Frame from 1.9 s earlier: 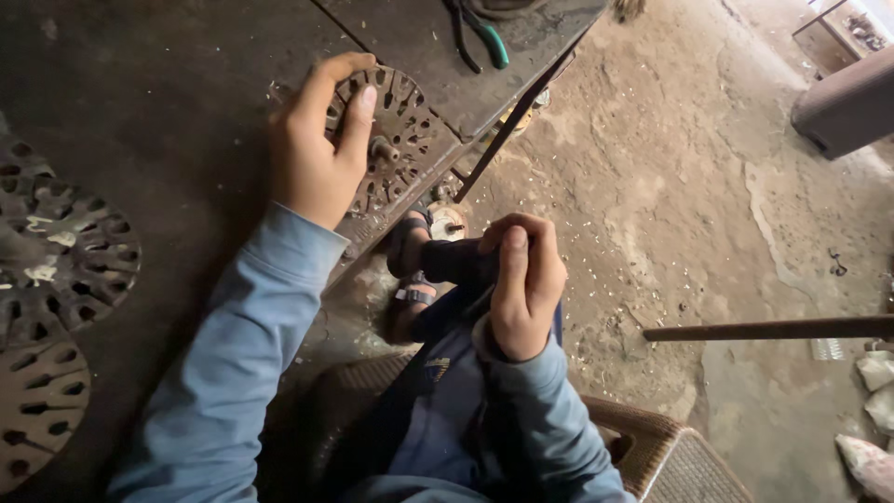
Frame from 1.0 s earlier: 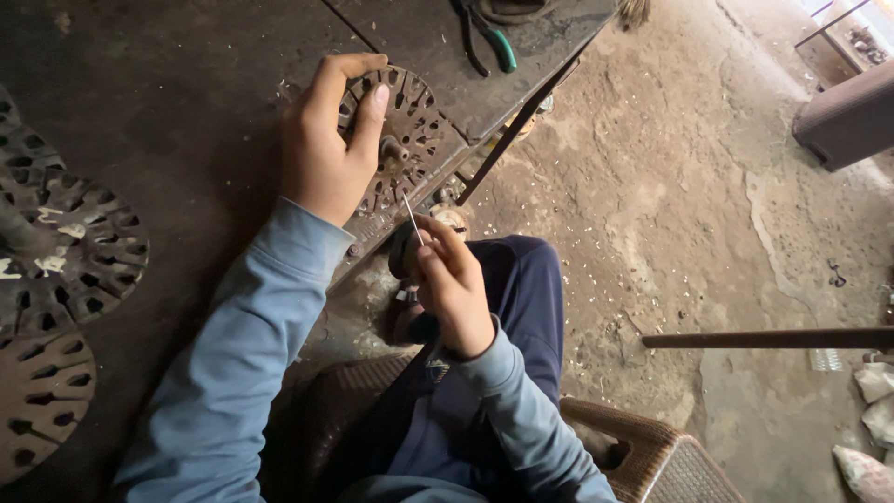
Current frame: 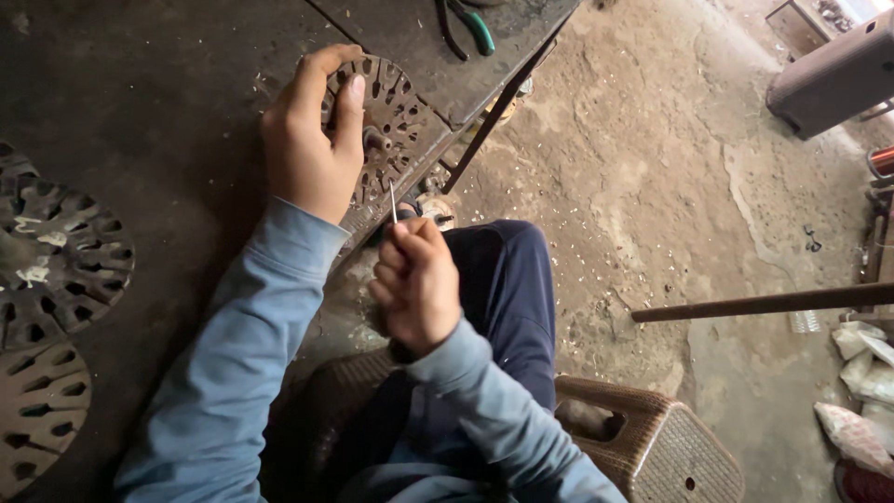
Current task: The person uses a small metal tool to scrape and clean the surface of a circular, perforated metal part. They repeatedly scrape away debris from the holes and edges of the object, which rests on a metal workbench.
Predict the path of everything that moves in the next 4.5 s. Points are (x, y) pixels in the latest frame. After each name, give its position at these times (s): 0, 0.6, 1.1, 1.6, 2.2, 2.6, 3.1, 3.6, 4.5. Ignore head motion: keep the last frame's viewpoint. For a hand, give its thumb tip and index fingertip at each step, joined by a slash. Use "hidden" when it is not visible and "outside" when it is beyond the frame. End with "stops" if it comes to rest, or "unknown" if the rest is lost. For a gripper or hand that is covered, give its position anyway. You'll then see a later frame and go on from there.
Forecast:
thin metal scraping tool: (395, 219) (406, 214) (408, 213) (394, 207) (415, 203) (400, 198) (411, 189) (411, 197) hidden
left hand: (354, 78)/(348, 53) (355, 75)/(346, 49) (352, 80)/(346, 56) (353, 79)/(347, 58) (353, 88)/(346, 58) (349, 80)/(346, 51) (354, 73)/(348, 44) (377, 90)/(366, 61) (373, 82)/(366, 71)
right hand: (398, 228)/(401, 235) (418, 224)/(423, 227) (415, 226)/(417, 223) (392, 247)/(393, 211) (414, 203)/(411, 191) (405, 211)/(409, 215) (431, 224)/(424, 191) (431, 226)/(425, 213) (435, 232)/(427, 200)

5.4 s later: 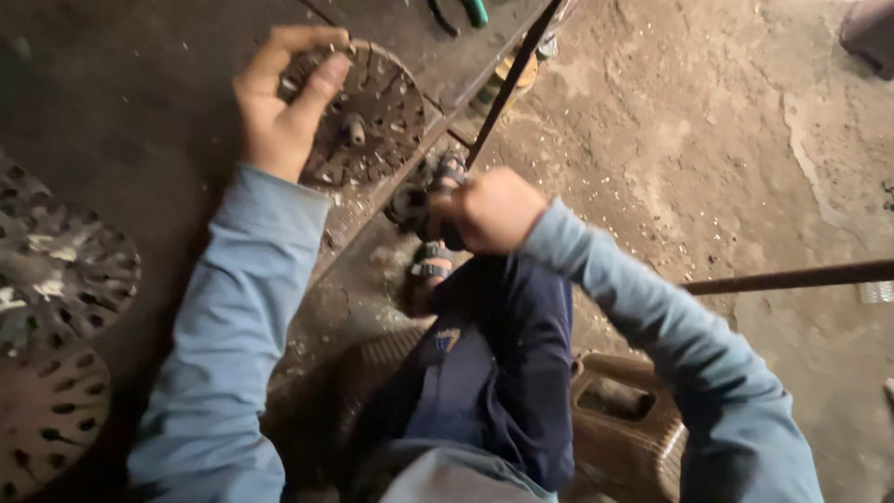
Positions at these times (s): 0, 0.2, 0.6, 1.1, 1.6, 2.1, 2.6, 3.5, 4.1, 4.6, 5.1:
round slotted metal stator disc with shaft: (351, 116) (353, 116) (371, 112) (370, 109) (365, 110) (364, 112) (365, 110) (372, 114) (373, 115) (379, 116) (381, 116)
thin metal scraping tool: hidden (431, 195) (439, 176) (428, 172) (417, 170) (418, 172) (415, 169) (412, 178) (402, 187) (403, 183) (407, 168)
left hand: (342, 63)/(335, 43) (343, 61)/(338, 41) (342, 67)/(334, 33) (343, 65)/(339, 33) (344, 66)/(341, 36) (344, 66)/(341, 36) (342, 66)/(341, 36) (347, 68)/(341, 38) (365, 80)/(337, 42) (373, 80)/(347, 54) (375, 79)/(348, 49)
right hand: (448, 225)/(430, 210) (461, 221)/(445, 197) (447, 193)/(433, 161) (439, 175)/(434, 169) (422, 169)/(427, 173) (424, 175)/(430, 183) (419, 173)/(426, 171) (419, 189)/(424, 188) (406, 189)/(409, 192) (402, 201)/(404, 198) (404, 206)/(405, 183)

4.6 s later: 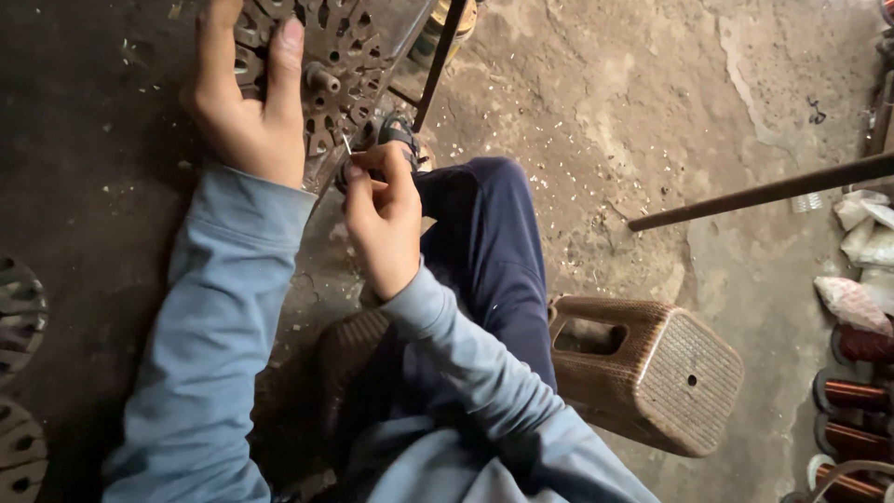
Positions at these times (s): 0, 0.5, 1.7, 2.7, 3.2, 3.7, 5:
round slotted metal stator disc with shaft: (307, 73) (309, 72) (317, 72) (332, 85) (327, 88) (292, 80) (293, 93)
thin metal scraping tool: (349, 152) (350, 134) hidden (366, 166) (378, 172) (316, 162) hidden
left hand: (292, 26)/outside (294, 25)/outside (322, 36)/outside (330, 49)/outside (328, 57)/(298, 6) (308, 31)/outside (312, 47)/outside
right hand: (351, 173)/(352, 169) (353, 179)/(351, 152) (383, 175)/(346, 160) (386, 174)/(384, 179) (408, 200)/(383, 183) (365, 195)/(327, 172) (344, 177)/(292, 171)

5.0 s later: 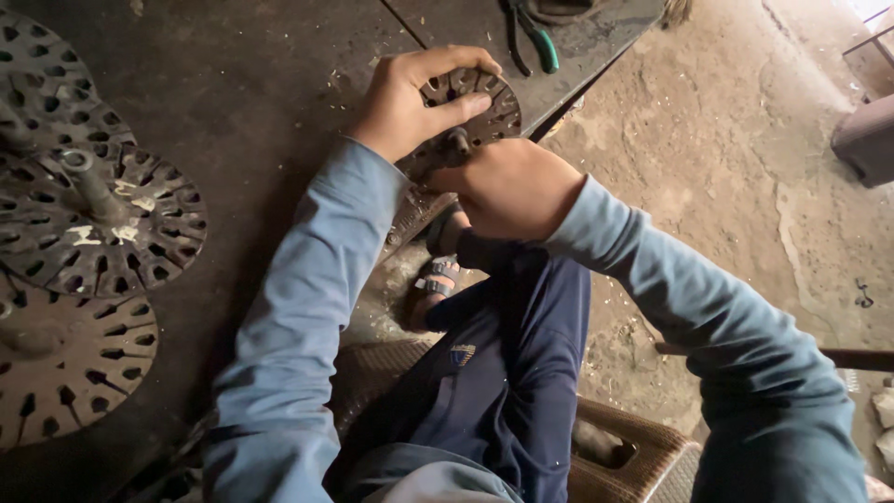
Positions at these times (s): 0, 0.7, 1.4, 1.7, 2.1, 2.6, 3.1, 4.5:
left hand: (482, 104)/(489, 67) (487, 102)/(490, 63) (485, 109)/(491, 70) (488, 111)/(490, 72) (461, 81)/(448, 51) (451, 94)/(451, 60) (454, 96)/(444, 70) (452, 93)/(442, 66)
right hand: (467, 205)/(428, 188) (451, 224)/(450, 203) (464, 218)/(450, 194) (506, 247)/(466, 245) (474, 246)/(460, 209) (476, 239)/(467, 203) (488, 222)/(464, 204) (487, 211)/(465, 187)

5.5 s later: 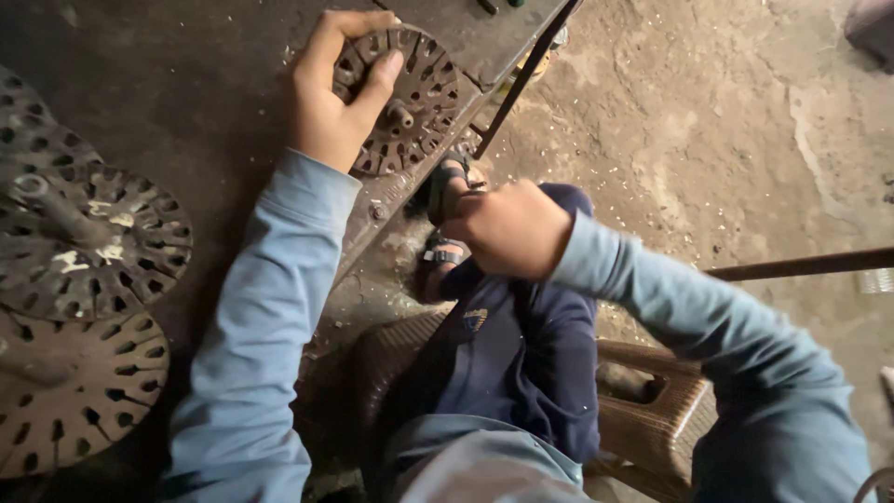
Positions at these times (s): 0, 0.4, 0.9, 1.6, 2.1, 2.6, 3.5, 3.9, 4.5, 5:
thin metal scraping tool: hidden (432, 149) hidden hidden (425, 155) hidden hidden hidden (443, 154) (437, 167)
left hand: (395, 56)/(379, 24) (405, 61)/(376, 24) (407, 63)/(377, 31) (410, 67)/(378, 35) (401, 63)/(371, 35) (404, 67)/(377, 38) (398, 66)/(369, 41) (399, 72)/(366, 43) (398, 79)/(365, 49) (396, 81)/(354, 51)
right hand: (472, 222)/(449, 207) (462, 185)/(435, 150) (465, 158)/(450, 155) (458, 205)/(437, 198) (465, 194)/(436, 157) (457, 157)/(422, 148) (456, 175)/(420, 149) (459, 174)/(430, 154) (478, 191)/(464, 167) (458, 196)/(460, 164)

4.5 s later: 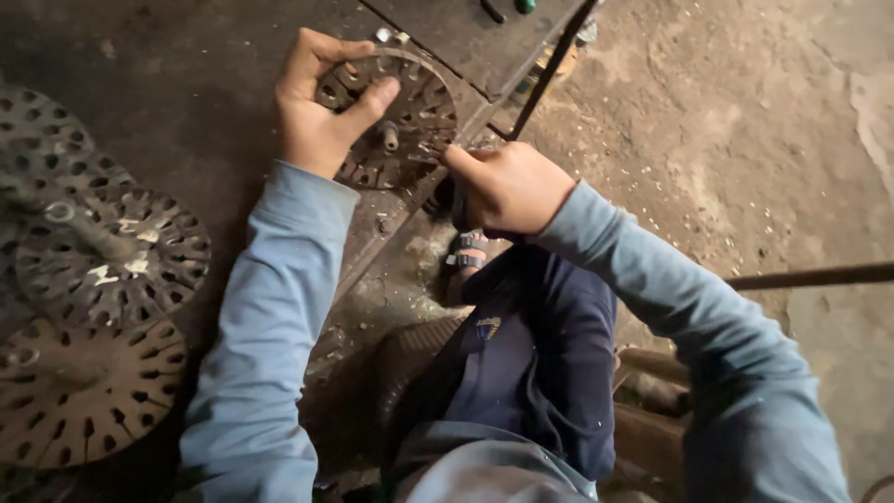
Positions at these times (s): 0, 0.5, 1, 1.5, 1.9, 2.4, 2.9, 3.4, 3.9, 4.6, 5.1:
thin metal scraping tool: (439, 155) (434, 168) (444, 171) (435, 175) (429, 174) (433, 167) (429, 167) stops
left hand: (391, 85)/(357, 59) (389, 87)/(347, 62) (397, 93)/(358, 70) (395, 85)/(354, 61) (398, 67)/(367, 45) (399, 65)/(371, 43) (396, 62)/(363, 43) (397, 66)/(366, 50) stops
right hand: (475, 190)/(458, 167) (456, 196)/(456, 164) (466, 205)/(466, 185) (442, 198)/(446, 183) (438, 185)/(443, 188) (440, 180)/(451, 178) (427, 180)/(432, 177) (431, 177)/(443, 173) (425, 190)/(427, 182) (422, 181)/(431, 173) (426, 182)/(423, 174)

